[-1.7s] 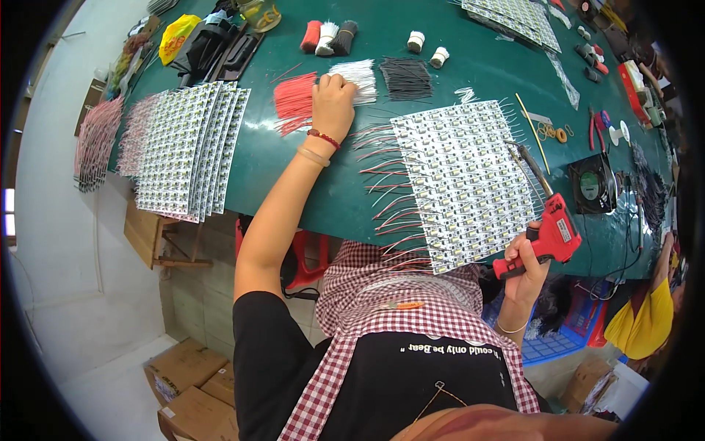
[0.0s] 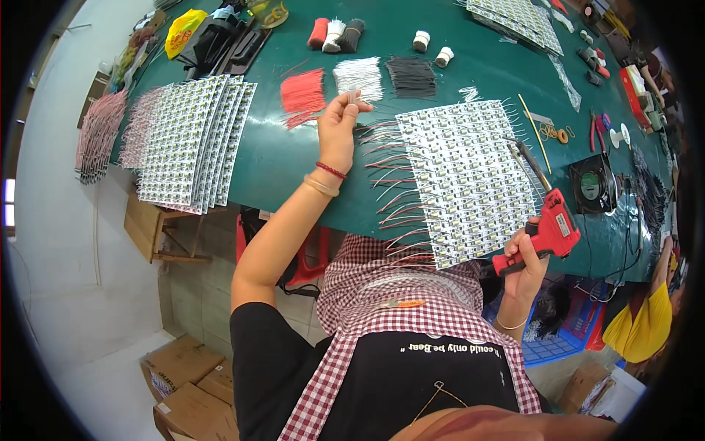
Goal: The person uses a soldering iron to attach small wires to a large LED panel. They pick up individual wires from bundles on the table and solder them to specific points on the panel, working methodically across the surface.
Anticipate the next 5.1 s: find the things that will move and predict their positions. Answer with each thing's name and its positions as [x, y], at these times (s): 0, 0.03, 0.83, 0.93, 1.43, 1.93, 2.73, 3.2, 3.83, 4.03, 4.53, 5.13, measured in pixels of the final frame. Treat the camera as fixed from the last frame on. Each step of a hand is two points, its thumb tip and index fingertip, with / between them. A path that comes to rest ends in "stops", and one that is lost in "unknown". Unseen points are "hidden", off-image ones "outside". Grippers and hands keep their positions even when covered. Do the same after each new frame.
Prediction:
red soldering gun: [554, 219] [553, 219] [548, 212] [547, 211] [551, 217] [555, 219] [546, 211] [540, 202] [545, 214] [543, 211] [520, 184] [503, 193]
small bunch of white wires: [357, 97] [358, 98] [368, 99] [365, 92] [358, 89] [351, 85] [349, 114] [415, 153] [441, 172] [449, 178] [470, 195] [469, 216]
left hand: [353, 100]/[357, 91] [354, 102]/[358, 93] [366, 108]/[366, 101] [367, 100]/[365, 93] [366, 96]/[365, 92] [349, 90]/[355, 94] [350, 114]/[358, 107] [409, 150]/[416, 151] [371, 89]/[370, 90] [366, 85]/[367, 85] [465, 198]/[465, 202] [464, 220]/[464, 221]

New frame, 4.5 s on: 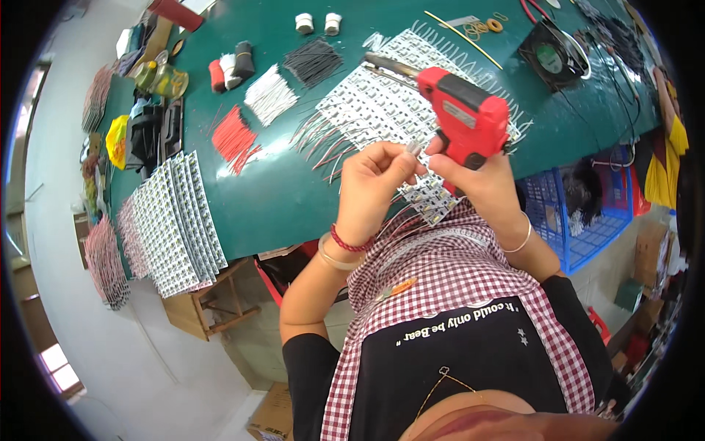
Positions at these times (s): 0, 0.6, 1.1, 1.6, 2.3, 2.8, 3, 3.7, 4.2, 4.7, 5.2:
red soldering gun: [457, 107] [447, 126] [457, 126] [463, 115] [502, 93] [423, 90] [425, 94] [432, 102] [428, 104] [442, 101] [454, 117]
small bunch of white wires: [413, 148] [425, 169] [429, 170] [434, 170] [331, 121] [337, 103] [341, 104] [341, 103] [341, 104] [340, 103] [353, 112]
left hand: [408, 154]/[413, 156] [423, 175]/[425, 174] [422, 177]/[420, 170] [426, 176]/[425, 169] [326, 123]/[326, 121] [325, 119]/[336, 106] [329, 121]/[335, 108] [330, 124]/[338, 107] [330, 125]/[338, 107] [328, 122]/[336, 105] [341, 130]/[348, 115]
right hand: [432, 160]/[437, 146] [434, 170]/[440, 156] [437, 171]/[439, 159] [448, 159]/[442, 136] [491, 128]/[477, 113] [422, 121]/[425, 126] [420, 128]/[425, 129] [421, 139]/[426, 130] [420, 140]/[425, 133] [434, 138]/[432, 130] [445, 152]/[442, 143]

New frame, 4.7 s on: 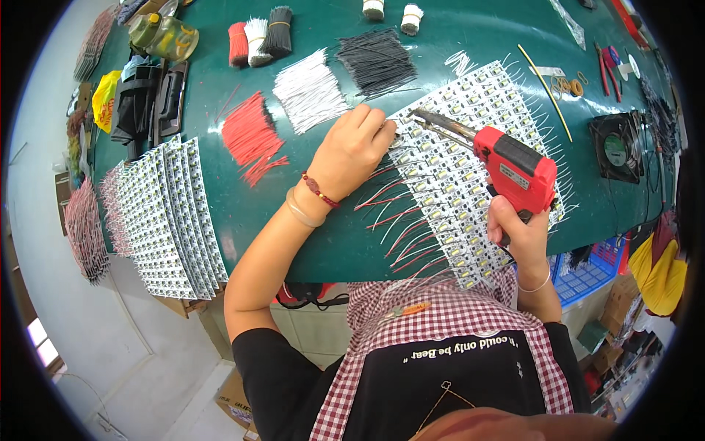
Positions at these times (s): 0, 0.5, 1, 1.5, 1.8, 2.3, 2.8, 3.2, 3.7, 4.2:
red soldering gun: [511, 161] [513, 176] [516, 178] [533, 179] [534, 180] [540, 180] [541, 179] [542, 179] [511, 181] [511, 183]
small bunch of white wires: [397, 121] [409, 136] [411, 140] [418, 167] [406, 155] [413, 157] [395, 138] [409, 133] stops
left hand: [377, 139]/[393, 124] [390, 152]/[404, 138] [392, 158]/[407, 145] [396, 174]/[413, 167] [387, 171]/[402, 157] [404, 159]/[408, 155] [379, 144]/[390, 137] [391, 146]/[403, 135] [392, 154]/[405, 141] [397, 154]/[405, 140]
right hand: [494, 198]/[491, 186] [496, 211]/[492, 197] [499, 212]/[496, 201] [513, 211]/[509, 203] [515, 213]/[511, 204] [519, 214]/[516, 201] [521, 211]/[518, 199] [522, 212]/[518, 201] [495, 214]/[495, 205] [491, 219]/[495, 201]

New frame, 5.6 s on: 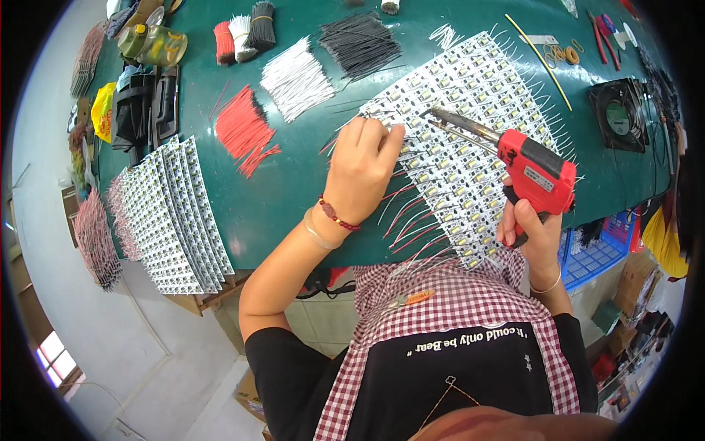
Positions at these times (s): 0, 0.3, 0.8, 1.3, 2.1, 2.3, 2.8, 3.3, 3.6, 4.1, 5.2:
red soldering gun: [532, 168] [513, 171] [511, 174] [512, 173] [524, 188] [517, 189] [520, 190] [517, 191] [517, 191] [511, 194] [513, 195]
small bunch of white wires: [405, 127] [407, 129] [408, 129] [407, 129] [415, 140] stops
left hand: [384, 144]/[399, 127] [392, 147]/[398, 130] [394, 147]/[398, 131] [394, 146]/[398, 132] [396, 158]/[410, 140] [396, 158]/[410, 140] [397, 157]/[408, 140] [401, 161]/[407, 145] [396, 160]/[410, 143] [402, 161]/[407, 144] [402, 161]/[410, 145]
right hand: [516, 200]/[506, 180] [497, 203]/[494, 200] [497, 202]/[493, 208] [493, 207]/[493, 197] [508, 219]/[503, 215] [502, 219]/[497, 208] [503, 219]/[499, 208] [501, 222]/[497, 207] [500, 221]/[498, 212] [498, 220]/[496, 223] [498, 222]/[495, 222]

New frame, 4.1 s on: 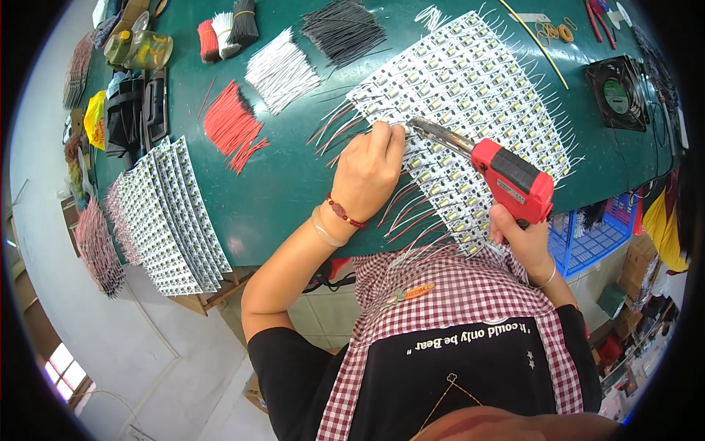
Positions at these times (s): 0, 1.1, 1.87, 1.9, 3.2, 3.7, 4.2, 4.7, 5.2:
red soldering gun: [508, 176] [509, 178] [529, 185] [531, 186] [523, 197] [528, 208] [519, 212] [529, 212] [530, 218]
small bunch of white wires: [405, 126] [408, 127] [396, 130] [396, 130] [416, 139] [424, 151] [422, 151] [415, 150] [427, 163]
left hand: [392, 146]/[396, 129] [392, 147]/[399, 130] [383, 147]/[393, 130] [383, 149]/[394, 132] [400, 158]/[402, 146] [404, 168]/[417, 153] [407, 167]/[419, 152] [400, 161]/[408, 153] [406, 180]/[420, 166]
right hand: [495, 204]/[493, 207] [495, 206]/[492, 206] [508, 214]/[504, 194] [508, 215]/[505, 199] [503, 225]/[499, 202] [508, 237]/[503, 214] [501, 236]/[499, 250] [504, 241]/[503, 243] [507, 245]/[504, 244]

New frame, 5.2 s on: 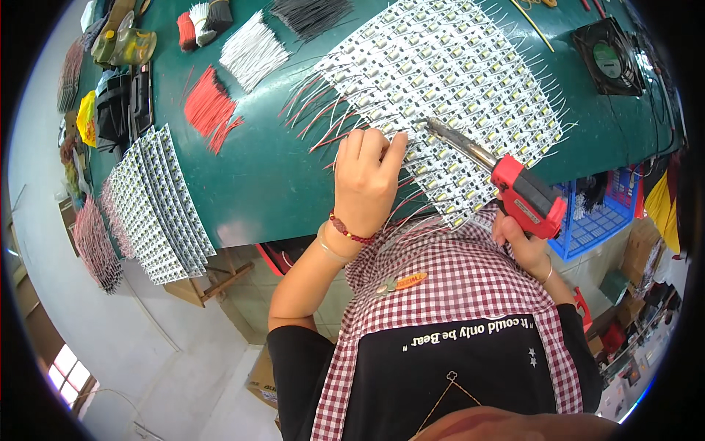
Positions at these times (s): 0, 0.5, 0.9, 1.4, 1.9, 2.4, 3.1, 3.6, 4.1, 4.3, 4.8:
red soldering gun: [524, 192] [516, 198] [520, 196] [516, 197] [518, 197] [522, 207] [524, 209] [531, 213] [520, 217] [526, 219] [515, 215]
small bunch of white wires: [409, 133] [410, 133] [409, 132] [409, 134] [408, 133] [417, 143] [416, 142] [418, 147] stops
left hand: [387, 153]/[401, 137] [393, 155]/[402, 135] [391, 150]/[401, 134] [394, 154]/[402, 137] [395, 153]/[400, 137] [398, 159]/[412, 146] [400, 156]/[411, 145] [398, 161]/[414, 149] [406, 169]/[416, 154] [407, 169]/[415, 154] [404, 164]/[416, 151]
right hand: [500, 221]/[497, 220] [493, 225]/[490, 220] [496, 226]/[492, 226] [493, 225]/[489, 212] [495, 226]/[490, 199] [500, 234]/[495, 220] [496, 238]/[492, 228] [505, 239]/[502, 209] [493, 243]/[492, 233] [495, 244]/[494, 235] [490, 240]/[490, 230]

